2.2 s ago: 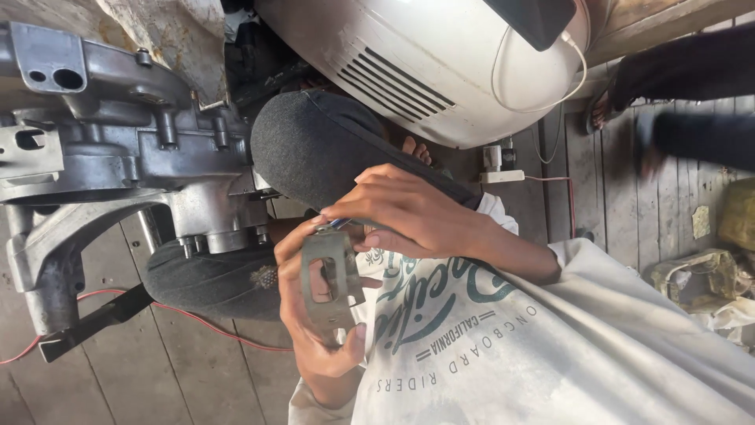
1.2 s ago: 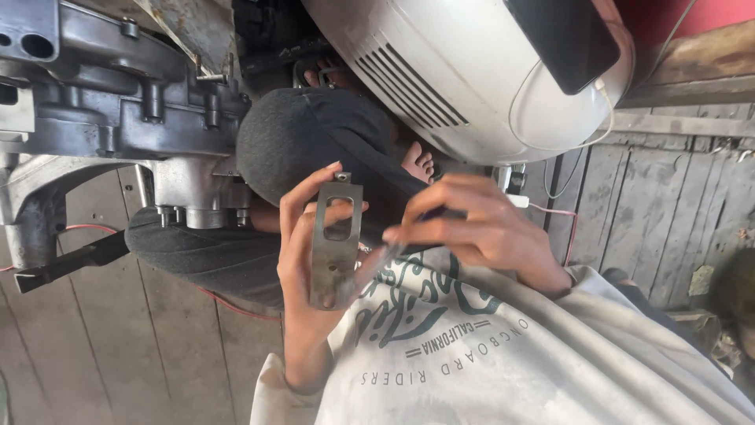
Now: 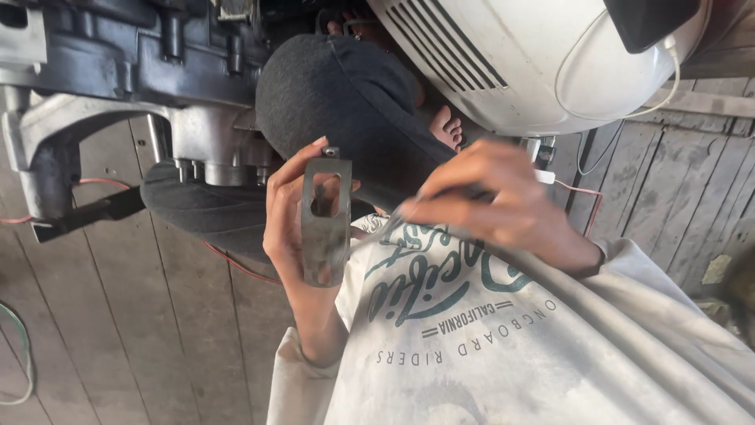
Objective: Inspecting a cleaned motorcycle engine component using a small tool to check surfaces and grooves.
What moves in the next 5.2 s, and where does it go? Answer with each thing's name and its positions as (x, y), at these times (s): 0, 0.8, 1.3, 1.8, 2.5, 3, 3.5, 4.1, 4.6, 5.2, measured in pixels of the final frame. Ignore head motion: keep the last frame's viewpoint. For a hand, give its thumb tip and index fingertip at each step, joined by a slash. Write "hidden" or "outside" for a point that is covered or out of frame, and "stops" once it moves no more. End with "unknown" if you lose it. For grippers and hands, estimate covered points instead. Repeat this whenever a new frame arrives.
curved slotted metal bracket: (326, 221) (341, 217) (353, 216) (360, 213) (377, 218) (376, 221) (375, 225) (355, 241) (355, 236) (359, 232)
small blue-handled wire brush: (407, 215) (410, 215) (416, 235) (456, 188) (443, 221) (463, 190) (471, 185) (454, 184) (443, 207) (440, 198)
left hand: (364, 212)/(328, 168) (373, 212)/(347, 169) (382, 211)/(355, 166) (365, 210)/(355, 167) (351, 228)/(346, 188) (343, 217)/(340, 189) (339, 225)/(339, 198) (317, 210)/(343, 202) (330, 230)/(340, 207) (336, 232)/(345, 204)
right hand: (428, 206)/(408, 212) (437, 199)/(422, 208) (432, 216)/(426, 219) (461, 188)/(451, 197) (465, 200)/(459, 215) (474, 184)/(467, 197) (479, 180)/(473, 179) (460, 187)/(447, 183) (456, 189)/(452, 198) (453, 188)/(450, 194)

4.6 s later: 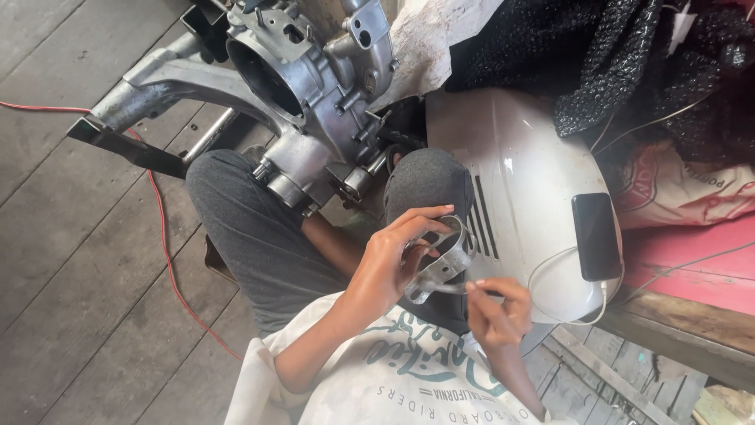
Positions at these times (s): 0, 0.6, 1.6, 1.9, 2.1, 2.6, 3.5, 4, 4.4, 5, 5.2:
curved slotted metal bracket: (442, 260) (438, 262) (424, 260) (417, 268) (409, 255) (410, 251) (407, 252) (410, 252) (408, 252) (416, 248) (415, 251)
small blue-handled wire brush: (466, 288) (463, 283) (488, 255) (470, 260) (481, 255) (469, 242) (473, 225) (491, 212) (495, 217) (461, 228) (460, 227)
left hand: (422, 250)/(450, 236) (415, 256)/(446, 238) (398, 259)/(426, 239) (391, 262)/(421, 242) (384, 255)/(412, 235) (383, 253)/(401, 238) (379, 255)/(395, 237) (380, 259)/(399, 239) (385, 264)/(400, 242) (391, 257)/(409, 237) (381, 265)/(408, 238)
right hand: (480, 280)/(476, 284) (475, 280)/(472, 283) (492, 263)/(488, 264) (470, 260)/(485, 247) (476, 253)/(510, 230) (461, 224)/(479, 202) (485, 195)/(491, 190) (501, 188)/(512, 183) (513, 191)/(523, 187) (470, 199)/(475, 200) (473, 197)/(479, 192)

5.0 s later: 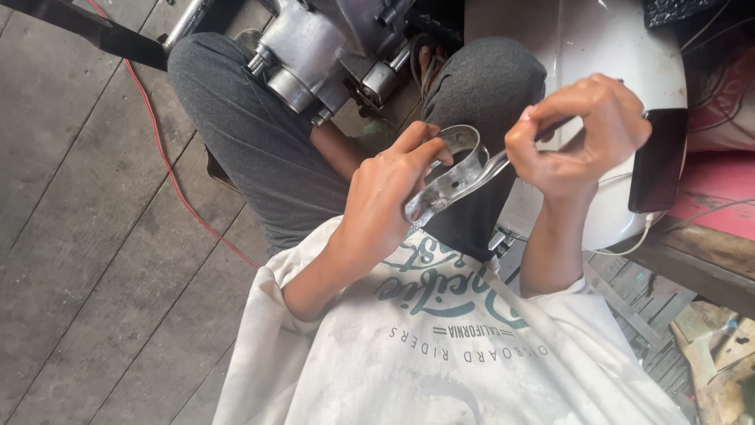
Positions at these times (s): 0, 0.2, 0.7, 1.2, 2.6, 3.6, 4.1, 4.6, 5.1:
curved slotted metal bracket: (449, 177) (447, 180) (444, 183) (441, 187) (458, 186) (442, 193) (441, 194) (439, 197) (448, 194)
small blue-handled wire brush: (510, 153) (505, 153) (483, 184) (474, 193) (511, 167) (494, 199) (501, 203) (486, 202) (497, 187)
left hand: (417, 187)/(442, 163) (403, 195)/(440, 164) (408, 194)/(439, 163) (421, 171)/(443, 172) (429, 182)/(452, 177) (429, 177)/(446, 177) (435, 176)/(446, 177) (429, 184)/(442, 176) (436, 211)/(443, 184)
right hand: (526, 116)/(536, 118) (527, 114)/(538, 107) (506, 138)/(513, 134) (497, 143)/(500, 152) (531, 116)/(532, 132) (514, 150)/(517, 167) (529, 153)/(530, 173) (513, 155)/(518, 170) (518, 159)/(530, 162)

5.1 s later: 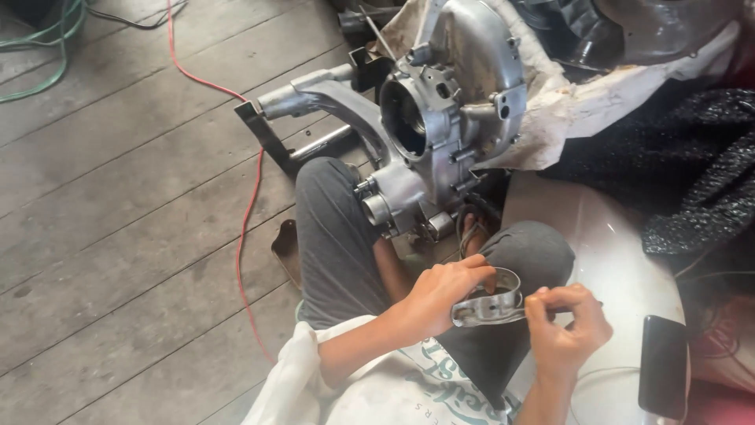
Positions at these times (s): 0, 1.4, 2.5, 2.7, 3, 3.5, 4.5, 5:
curved slotted metal bracket: (488, 300) (487, 291) (481, 288) (487, 291) (474, 290) (428, 266) (375, 273) (361, 273)
small blue-handled wire brush: (525, 313) (532, 314) (597, 312) (523, 315) (562, 300) (528, 270) (476, 238) (465, 233)
left hand: (475, 311)/(487, 290) (453, 300)/(484, 277) (452, 296)/(481, 272) (464, 299)/(488, 270) (459, 299)/(466, 281) (407, 299)/(419, 267) (368, 292)/(363, 284) (356, 299)/(342, 284)
right hand: (545, 296)/(555, 300) (555, 294)/(567, 299) (627, 300)/(637, 311) (552, 295)/(560, 303) (592, 284)/(602, 295) (563, 246)/(573, 259) (489, 207)/(501, 218) (482, 203)/(489, 203)

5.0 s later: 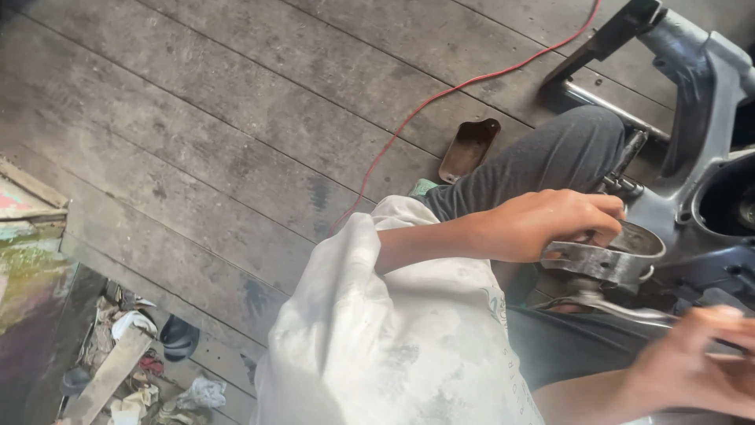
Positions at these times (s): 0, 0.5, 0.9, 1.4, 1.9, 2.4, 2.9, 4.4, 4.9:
curved slotted metal bracket: (604, 257) (619, 261) (627, 274) (666, 351) (632, 375) (647, 331) (659, 277) (623, 288) (615, 285)
small blue-handled wire brush: (663, 320) (651, 302) (639, 331) (663, 403) outside (696, 402) (664, 341) (639, 315) (639, 314)
left hand: (554, 263)/(580, 246) (589, 260)/(587, 250) (589, 269)/(609, 267) (649, 362)/(676, 361) (620, 397)/(645, 394) (647, 333)/(666, 342) (615, 286)/(671, 279) outside unknown
right hand: (724, 325)/(743, 337) (719, 300)/(731, 324) (715, 337)/(728, 358) (718, 413)/outside outside (741, 407)/(743, 422) (702, 326)/(737, 332) (671, 279)/(678, 264) (669, 270)/(672, 260)

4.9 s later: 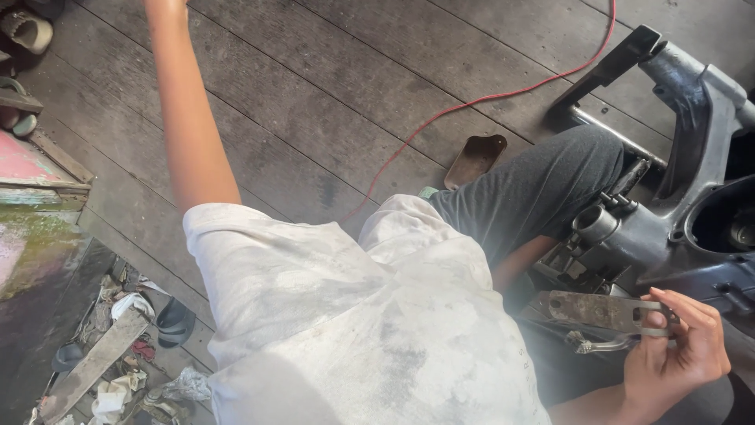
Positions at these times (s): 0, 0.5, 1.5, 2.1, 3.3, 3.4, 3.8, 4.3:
curved slotted metal bracket: (604, 313) (617, 319) (679, 284) (639, 323) (631, 332) (630, 335) (644, 303) (663, 351)
small blue-handled wire brush: (625, 344) (646, 357) (683, 349) (725, 373) (716, 400) (711, 407) (673, 422) (686, 397)
right hand: (658, 303)/(661, 293) (690, 315)/(692, 302) (714, 328)/(741, 328) (734, 369)/outside outside outside (669, 389)/(753, 416) (739, 380)/outside

